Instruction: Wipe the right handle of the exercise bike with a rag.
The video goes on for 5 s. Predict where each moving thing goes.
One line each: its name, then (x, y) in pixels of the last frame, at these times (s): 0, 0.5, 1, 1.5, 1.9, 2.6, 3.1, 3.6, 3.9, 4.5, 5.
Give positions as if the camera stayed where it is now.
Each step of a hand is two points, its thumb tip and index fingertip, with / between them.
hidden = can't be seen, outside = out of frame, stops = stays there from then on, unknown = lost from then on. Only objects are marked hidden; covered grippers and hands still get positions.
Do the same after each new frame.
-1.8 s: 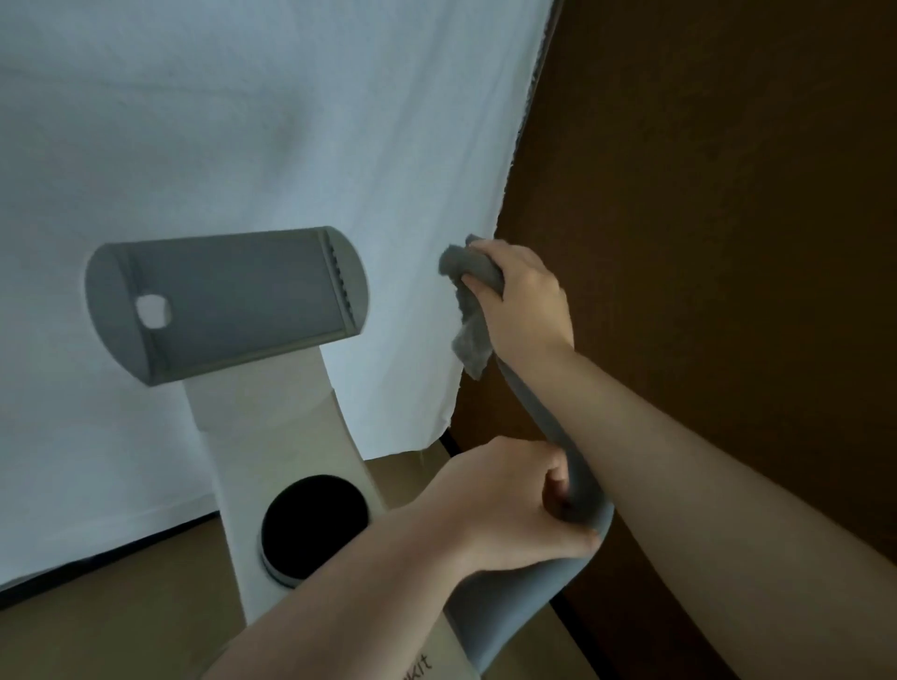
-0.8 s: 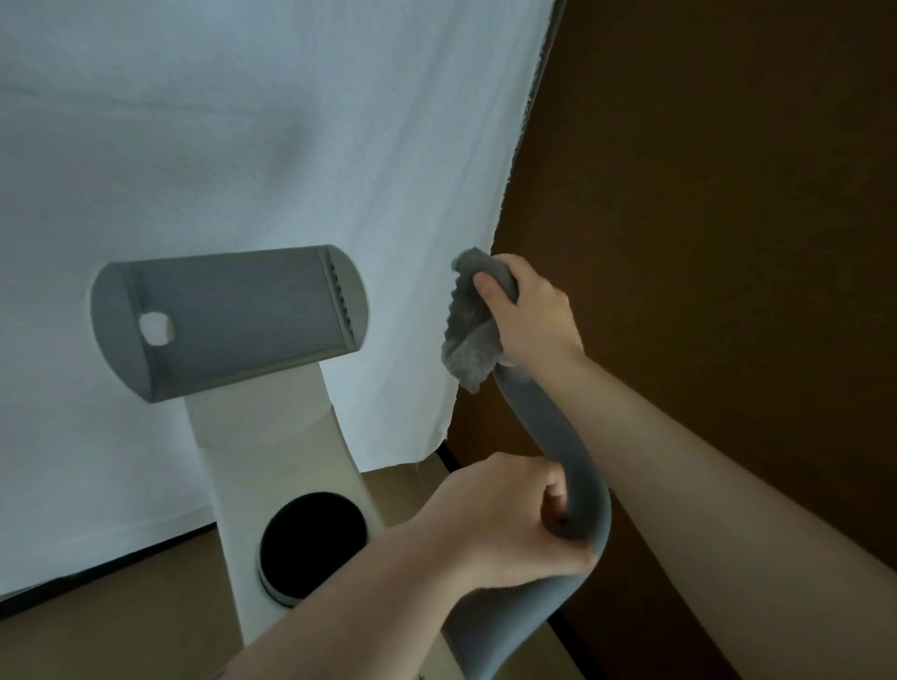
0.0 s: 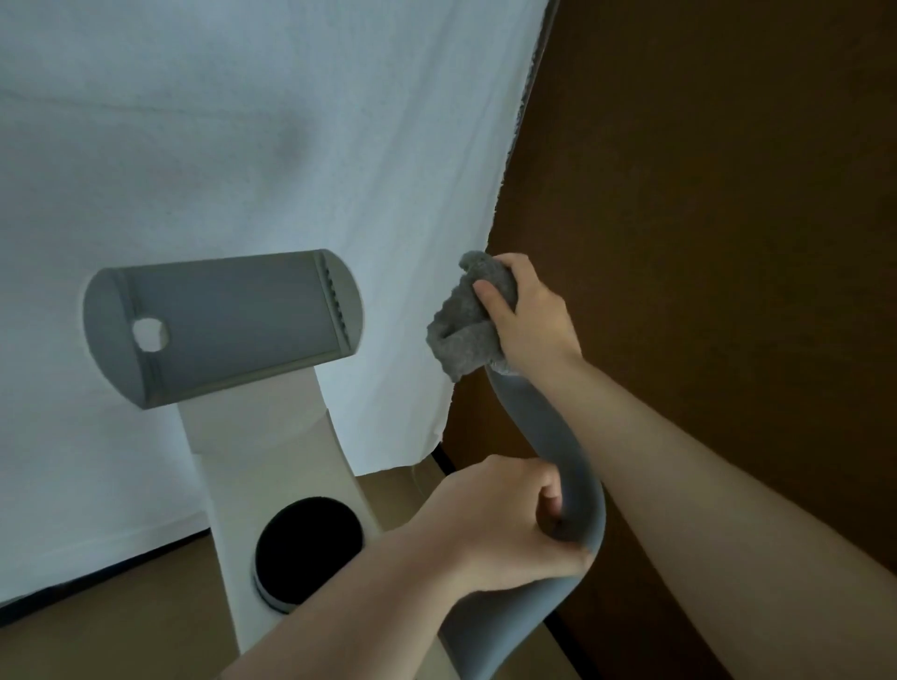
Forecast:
gray rag: (467, 317) (472, 325) (520, 404) (568, 447) (569, 479) (555, 528) (545, 582) (524, 596) (545, 559) (526, 550) (550, 535)
left hand: (599, 548)/(566, 523) (599, 548)/(569, 521) (592, 546)/(562, 531) (589, 547)/(556, 530) (600, 572)/(552, 542) (532, 674)/(540, 584) (493, 569)/(512, 579) (481, 577)/(480, 598) (492, 586)/(486, 593) (505, 578)/(493, 578) (507, 579)/(493, 586)
right hand: (482, 277)/(488, 261) (481, 299)/(488, 270) (534, 382)/(528, 360) (575, 445)/(563, 409) (571, 498)/(568, 452) (557, 548)/(571, 502) (548, 601)/(569, 554) (518, 608)/(544, 576) (562, 591)/(577, 550) (536, 557)/(528, 534) (569, 548)/(574, 497)

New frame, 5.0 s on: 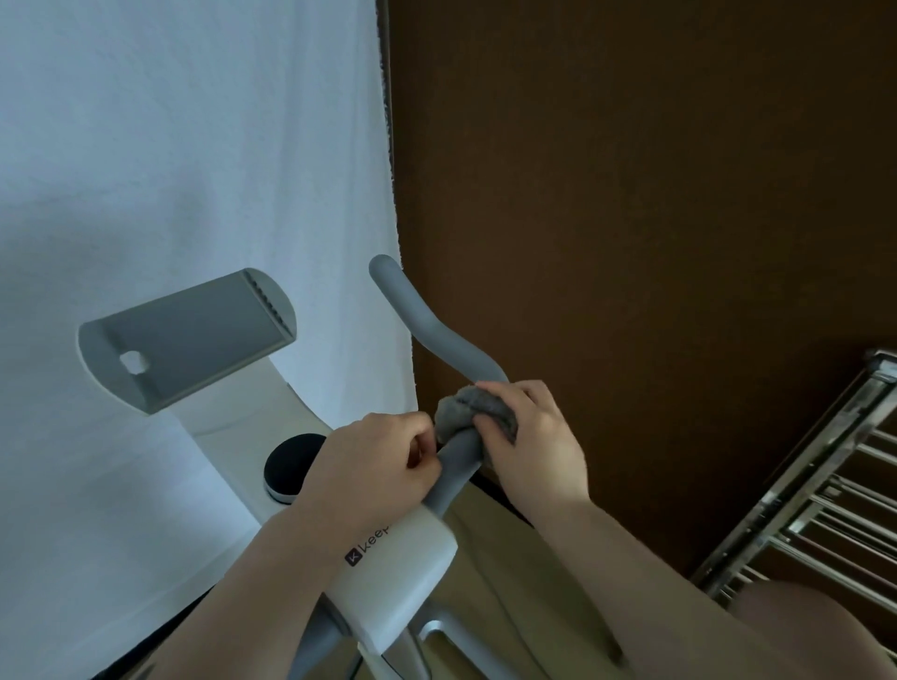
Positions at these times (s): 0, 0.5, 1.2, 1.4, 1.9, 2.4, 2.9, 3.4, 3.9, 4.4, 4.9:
gray rag: (469, 412) (481, 419) (484, 389) (483, 385) (482, 391) (474, 385) (481, 369) (489, 373) (479, 386) (460, 365) (468, 369)
left hand: (441, 442)/(434, 449) (438, 447)/(431, 454) (493, 441)/(474, 427) (500, 439)/(493, 418) (490, 439)/(486, 416) (493, 434)/(486, 418) (486, 441)/(485, 418) (486, 439)/(482, 422) (490, 438)/(482, 425) (478, 435)/(480, 418) (484, 435)/(479, 425)
right hand: (484, 415)/(478, 382) (496, 411)/(496, 386) (502, 381)/(504, 355) (500, 381)/(500, 352) (498, 390)/(498, 363) (487, 384)/(479, 371) (498, 363)/(495, 349) (508, 373)/(510, 356) (489, 386)/(493, 359) (463, 357)/(453, 326) (473, 363)/(483, 357)

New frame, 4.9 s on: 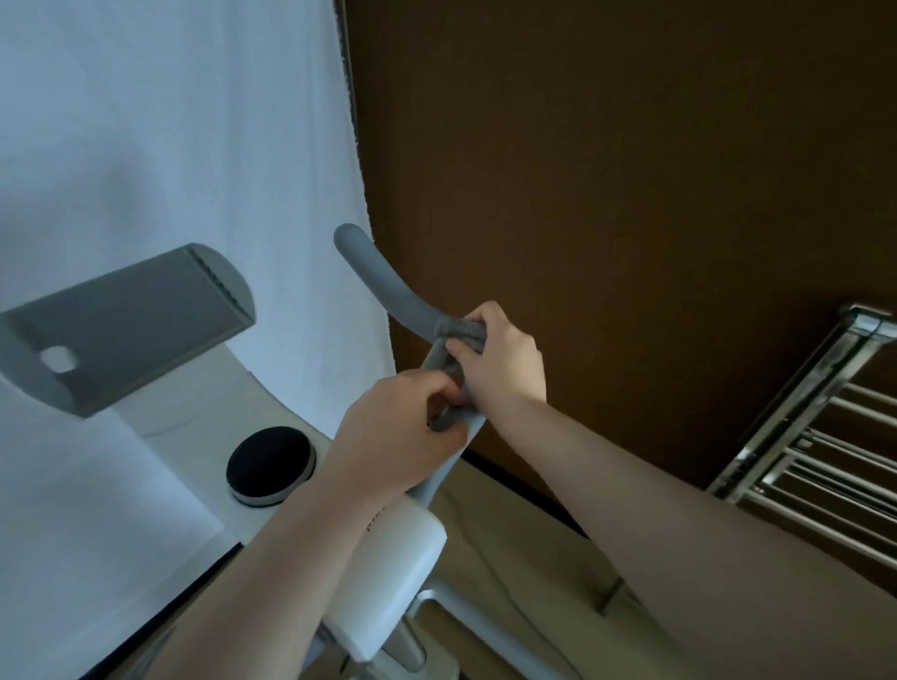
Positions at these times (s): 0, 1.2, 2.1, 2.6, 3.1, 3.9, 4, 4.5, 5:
gray rag: (448, 345) (430, 420) (432, 427) (427, 445) (427, 452) (369, 532) (368, 524) (333, 555) (269, 656)
left hand: (469, 415)/(463, 404) (390, 463)/(387, 477) (391, 461)/(385, 480) (394, 464)/(388, 483) (392, 457)/(389, 476) (319, 545)/(323, 539) (304, 565)/(312, 540) (293, 636)/(263, 539) outside
right hand: (453, 339)/(464, 331) (432, 416)/(436, 392) (434, 430)/(437, 402) (422, 444)/(423, 415) (423, 457)/(423, 425) (358, 551)/(360, 501) (360, 546)/(361, 497) (331, 579)/(334, 524) outside/(276, 606)

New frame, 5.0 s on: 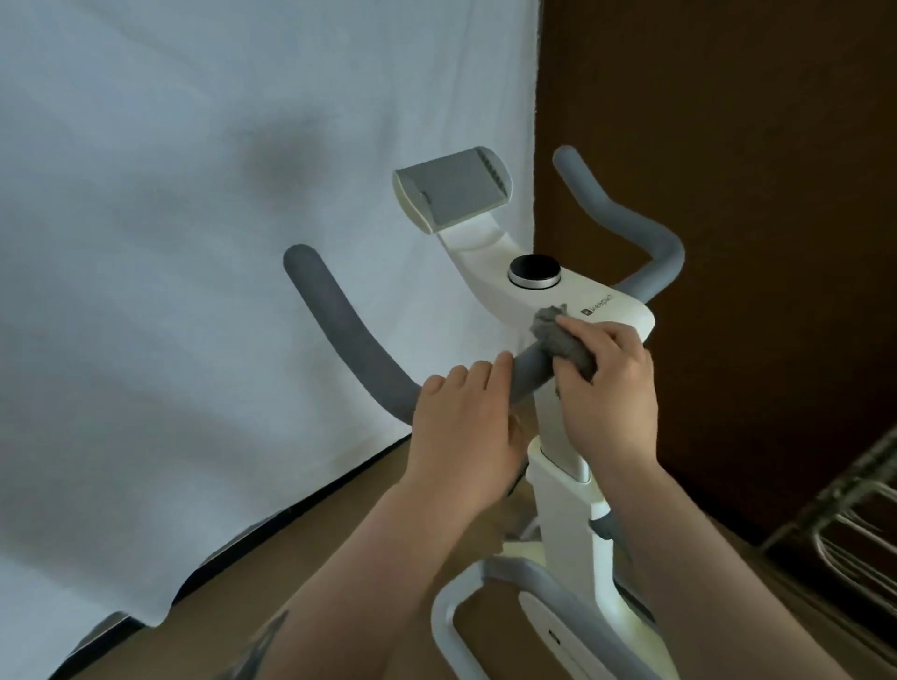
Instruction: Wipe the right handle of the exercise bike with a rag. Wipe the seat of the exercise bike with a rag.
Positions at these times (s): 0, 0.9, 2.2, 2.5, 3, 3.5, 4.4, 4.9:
gray rag: (561, 338) (715, 679) hidden hidden hidden hidden hidden outside
left hand: (509, 410)/(506, 354) outside unknown
right hand: (565, 352)/(565, 313) outside/(711, 630) unknown

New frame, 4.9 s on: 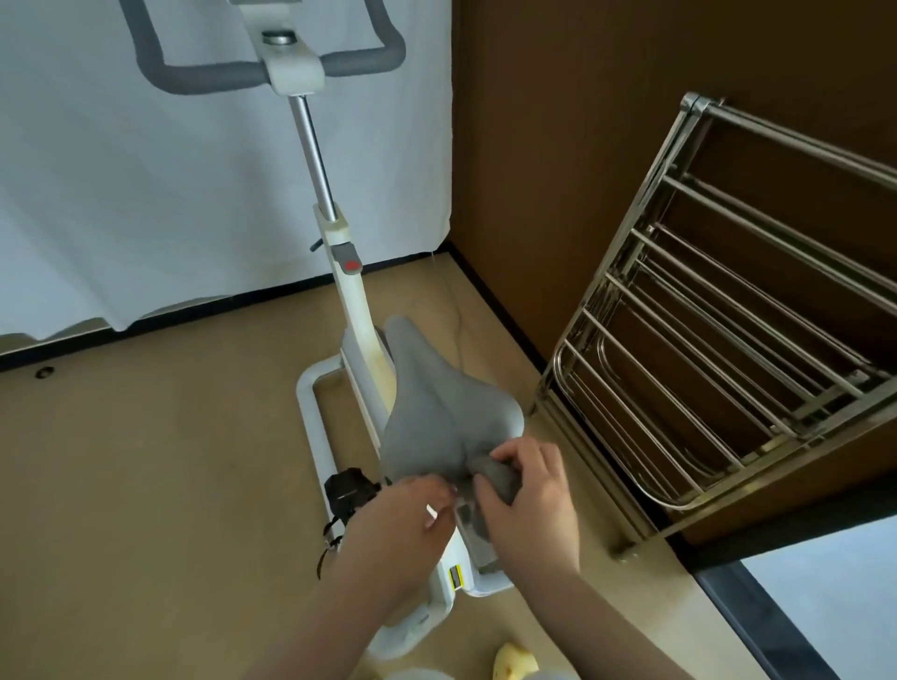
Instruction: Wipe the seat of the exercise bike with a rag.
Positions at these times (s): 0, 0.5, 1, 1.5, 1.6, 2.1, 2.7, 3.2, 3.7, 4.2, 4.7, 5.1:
gray rag: (491, 485) (438, 542) (434, 485) (434, 494) (432, 489) (482, 468) (506, 445) (506, 466) (458, 479) (429, 470) stops
left hand: (448, 500)/(457, 507) (412, 498)/(423, 501) (398, 492)/(422, 456) (411, 479)/(432, 445) (409, 474)/(432, 440) (451, 472)/(468, 440) (465, 470)/(472, 442) (473, 458)/(475, 444) (422, 464)/(433, 442) (401, 447)/(420, 427) (406, 429)/(423, 414) (408, 443)/(418, 420)
right hand: (475, 479)/(491, 467) (420, 538)/(430, 519) (435, 472)/(462, 464) (447, 471)/(459, 473) (448, 465)/(458, 464) (491, 452)/(487, 426) (515, 422)/(503, 406) (509, 451)/(505, 432) (471, 470)/(466, 445) (444, 460)/(443, 434) (450, 449)/(457, 420) (437, 466)/(443, 435)

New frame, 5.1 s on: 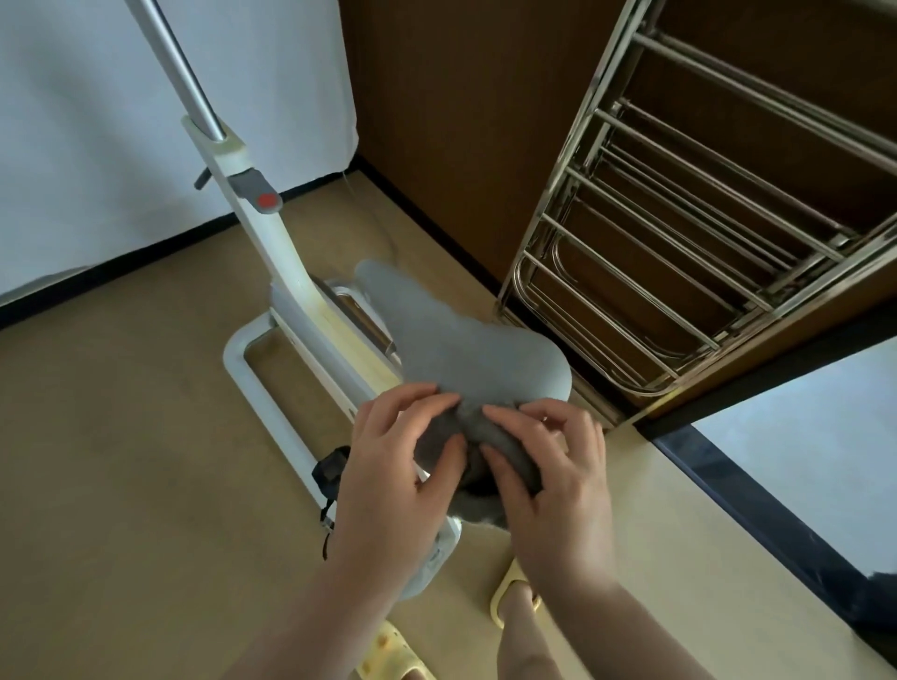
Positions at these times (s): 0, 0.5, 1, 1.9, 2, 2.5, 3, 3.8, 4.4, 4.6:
gray rag: (486, 456) (484, 458) (471, 472) (535, 442) (542, 437) (567, 406) (564, 383) (559, 374) (555, 386) (553, 383)
left hand: (458, 434)/(455, 397) (460, 448)/(454, 401) (439, 462)/(427, 411) (462, 449)/(478, 415) (473, 446)/(483, 408) (512, 440)/(516, 400) (533, 403)/(520, 380) (547, 399)/(523, 375) (520, 404)/(527, 380) (516, 403)/(519, 381)
right hand: (493, 448)/(494, 409) (496, 442)/(483, 415) (478, 456)/(467, 429) (547, 409)/(543, 377) (555, 398)/(554, 367) (574, 378)/(566, 350) (558, 342)/(551, 324) (534, 342)/(516, 319) (549, 358)/(534, 329) (539, 349)/(528, 328)

